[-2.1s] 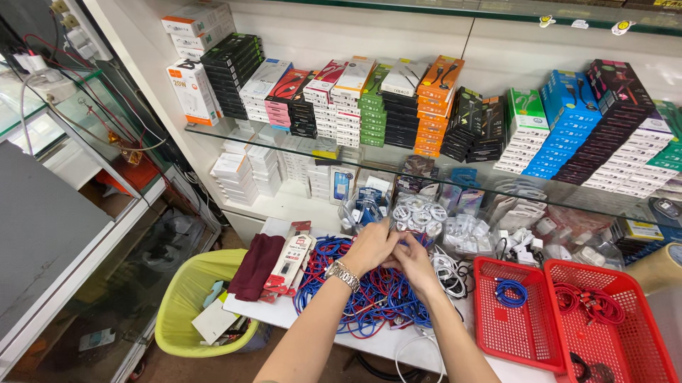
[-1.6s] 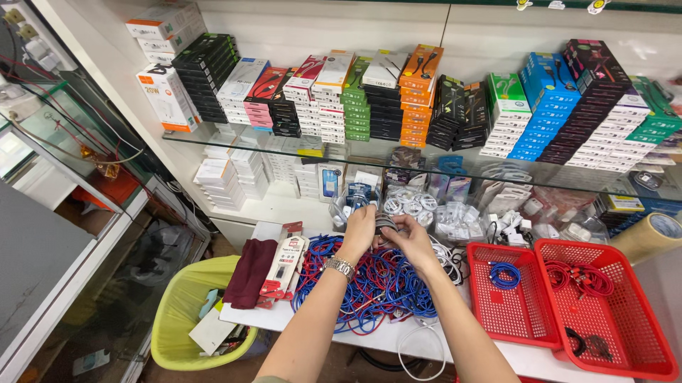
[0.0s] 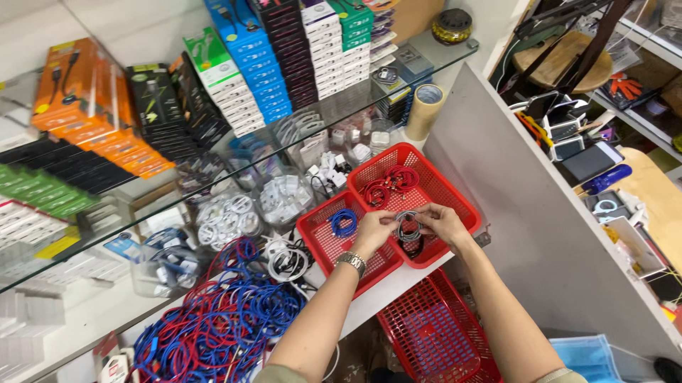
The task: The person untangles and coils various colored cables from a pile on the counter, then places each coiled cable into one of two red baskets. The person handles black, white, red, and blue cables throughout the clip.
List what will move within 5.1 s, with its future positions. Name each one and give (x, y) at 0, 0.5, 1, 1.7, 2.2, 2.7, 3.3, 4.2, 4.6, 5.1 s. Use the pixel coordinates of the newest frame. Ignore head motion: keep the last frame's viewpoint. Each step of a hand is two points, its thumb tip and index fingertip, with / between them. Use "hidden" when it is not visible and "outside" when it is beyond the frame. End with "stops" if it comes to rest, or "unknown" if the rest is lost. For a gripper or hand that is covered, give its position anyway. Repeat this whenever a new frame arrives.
gray coiled cable: (408, 227) (434, 231) stops
white USB cable: (286, 262) (286, 262) (286, 262) (286, 262) (286, 262) (286, 256) (251, 267) (234, 257) (169, 295) (193, 323)
left hand: (396, 225)/(395, 217) (420, 227)/(422, 224) (411, 200)/(411, 196) (252, 230)/(258, 226) (176, 284)/(187, 278) (235, 288)/(240, 288) (242, 245)/(240, 233) (185, 271)/(189, 264) (205, 263)/(220, 266) (161, 279)/(183, 282)
right hand: (419, 217)/(416, 215) (446, 225)/(446, 224) (421, 196)/(421, 192) (285, 234)/(286, 227) (266, 298)/(283, 282) (306, 255)/(305, 251) (259, 205)/(261, 206) (295, 149)/(288, 144) (206, 240)/(219, 252) (226, 219)/(231, 228)

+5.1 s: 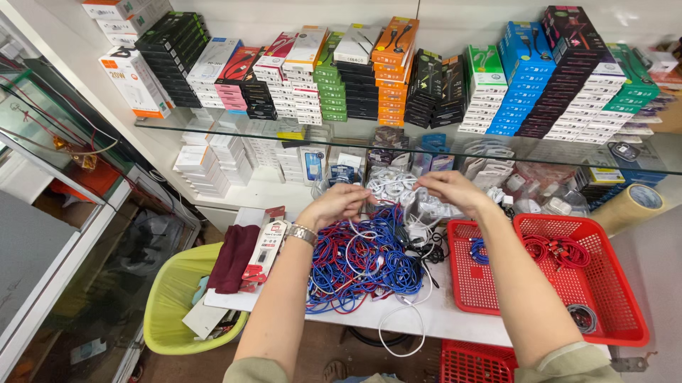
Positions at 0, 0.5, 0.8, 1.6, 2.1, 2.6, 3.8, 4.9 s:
white USB cable: (373, 229) (374, 229) (397, 179) (356, 234) (382, 200) (377, 207) (405, 203) (410, 210)
left hand: (366, 190)/(372, 202) (380, 191)/(382, 205) (348, 189)/(355, 202) (354, 173)/(361, 177) (357, 217)/(353, 238) (360, 182)/(369, 193) (364, 208)/(362, 226) (376, 235)/(368, 253)
right hand: (422, 181)/(416, 191) (402, 193)/(395, 194) (444, 173)/(440, 177) (350, 229)/(340, 231) (424, 170)/(415, 178) (390, 193)/(378, 182) (418, 197)/(408, 190) (431, 200)/(425, 205)

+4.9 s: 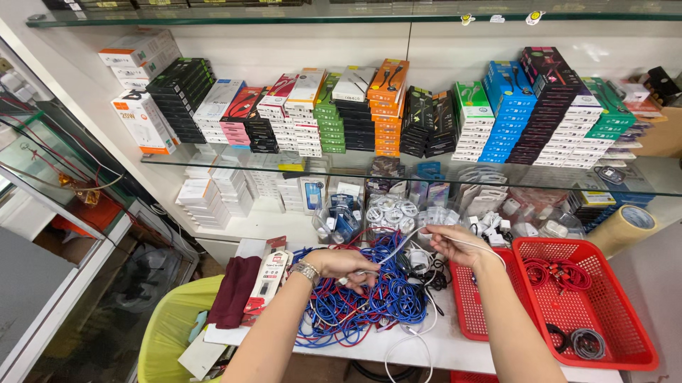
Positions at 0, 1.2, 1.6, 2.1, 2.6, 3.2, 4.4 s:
white USB cable: (410, 238) (379, 231) (381, 231) (373, 223) (377, 229) stops
left hand: (378, 263)/(370, 282) (374, 221)/(374, 231) (369, 215)/(375, 228) (380, 226)/(372, 226) (373, 211)/(377, 225) stops
right hand: (430, 228)/(425, 233) (378, 236)/(373, 225) (396, 219)/(392, 220) (381, 261)/(375, 256) (385, 233)/(382, 224) (387, 226)/(386, 221) (395, 224)/(387, 217)

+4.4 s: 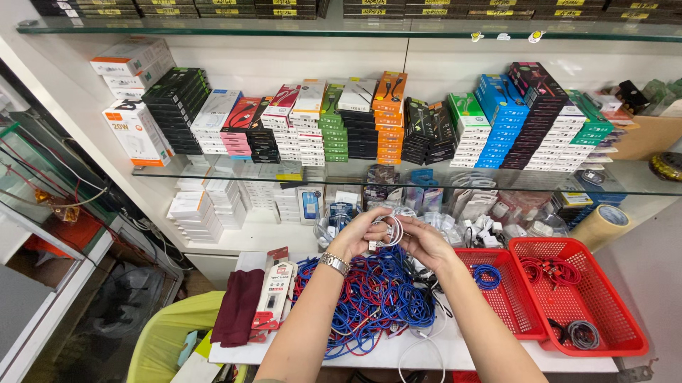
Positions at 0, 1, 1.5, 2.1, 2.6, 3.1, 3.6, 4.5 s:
white USB cable: (388, 230) (473, 245) (565, 274) (573, 335) (550, 333) (571, 304) (559, 281) (555, 265)
left hand: (386, 210)/(388, 222) (470, 241)/(471, 234) (553, 273)/(555, 264) (562, 328)/(564, 321) (543, 325)/(542, 323) (567, 294)/(569, 295) (562, 269)/(567, 267) (547, 252)/(547, 261)
right hand: (401, 224)/(393, 218) (483, 244)/(479, 240) (581, 278)/(574, 272) (583, 336)/(585, 333) (567, 327)/(565, 325) (596, 310)/(579, 297) (576, 276)/(574, 268) (597, 256)/(591, 249)

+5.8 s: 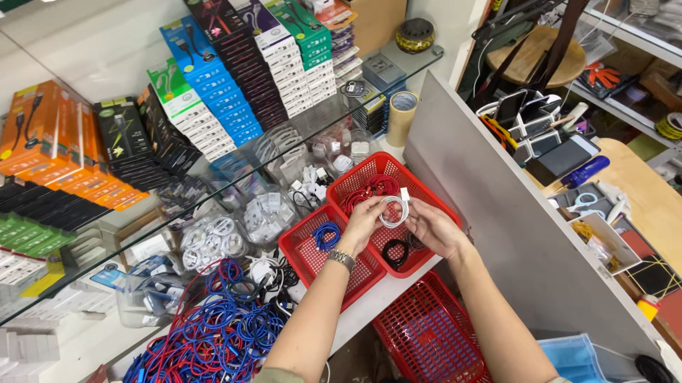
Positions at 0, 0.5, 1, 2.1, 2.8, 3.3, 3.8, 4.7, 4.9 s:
white USB cable: (393, 211) (394, 201) (389, 204) (400, 261) (399, 255) stops
red USB cable: hidden hidden hidden hidden hidden hidden (153, 355) (79, 302) (92, 272)
left hand: (386, 205)/(393, 201) (388, 193)/(391, 187) (387, 193)/(390, 188) (387, 252)/(387, 248) (288, 230)/(293, 227) (170, 312)/(178, 305) (132, 365)/(142, 351) (29, 326)/(68, 315) (96, 312)/(112, 282)
right hand: (416, 205)/(402, 203) (416, 194)/(410, 196) (397, 206)/(390, 205) (410, 250)/(405, 243) (302, 231)/(302, 230) (207, 311)/(205, 305) (165, 362)/(172, 355) (190, 300)/(192, 295) (163, 262)/(176, 277)

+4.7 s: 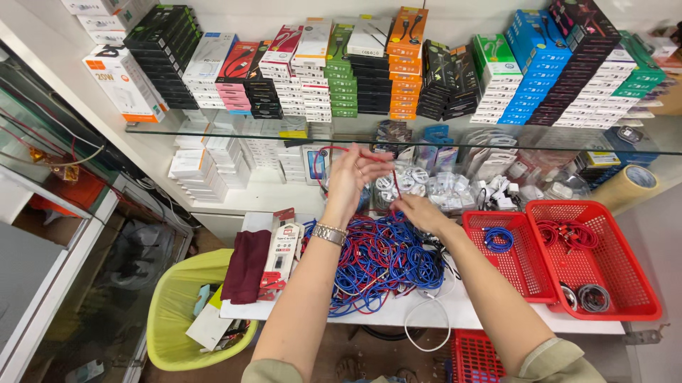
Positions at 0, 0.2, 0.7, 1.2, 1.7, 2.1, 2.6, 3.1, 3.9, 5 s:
red USB cable: (357, 152) (371, 140) (460, 164) (418, 187) (390, 190) (404, 192) (392, 192) (398, 185) (390, 169) (376, 191)
left hand: (351, 144)/(367, 154) (376, 164)/(385, 154) (393, 201)/(394, 207) (399, 194)/(403, 196) (386, 206)/(388, 220) (348, 193)/(358, 201) (394, 198)/(385, 211) (358, 174)/(370, 182) (326, 167)/(336, 170) (378, 170)/(392, 168)
right hand: (396, 203)/(394, 201) (415, 164)/(408, 180) (561, 140)/(539, 141) (408, 209)/(409, 202) (391, 203)/(388, 201) (404, 212)/(407, 206) (412, 180)/(403, 180) (437, 209)/(440, 209) (451, 181)/(449, 195) (380, 241)/(374, 245)

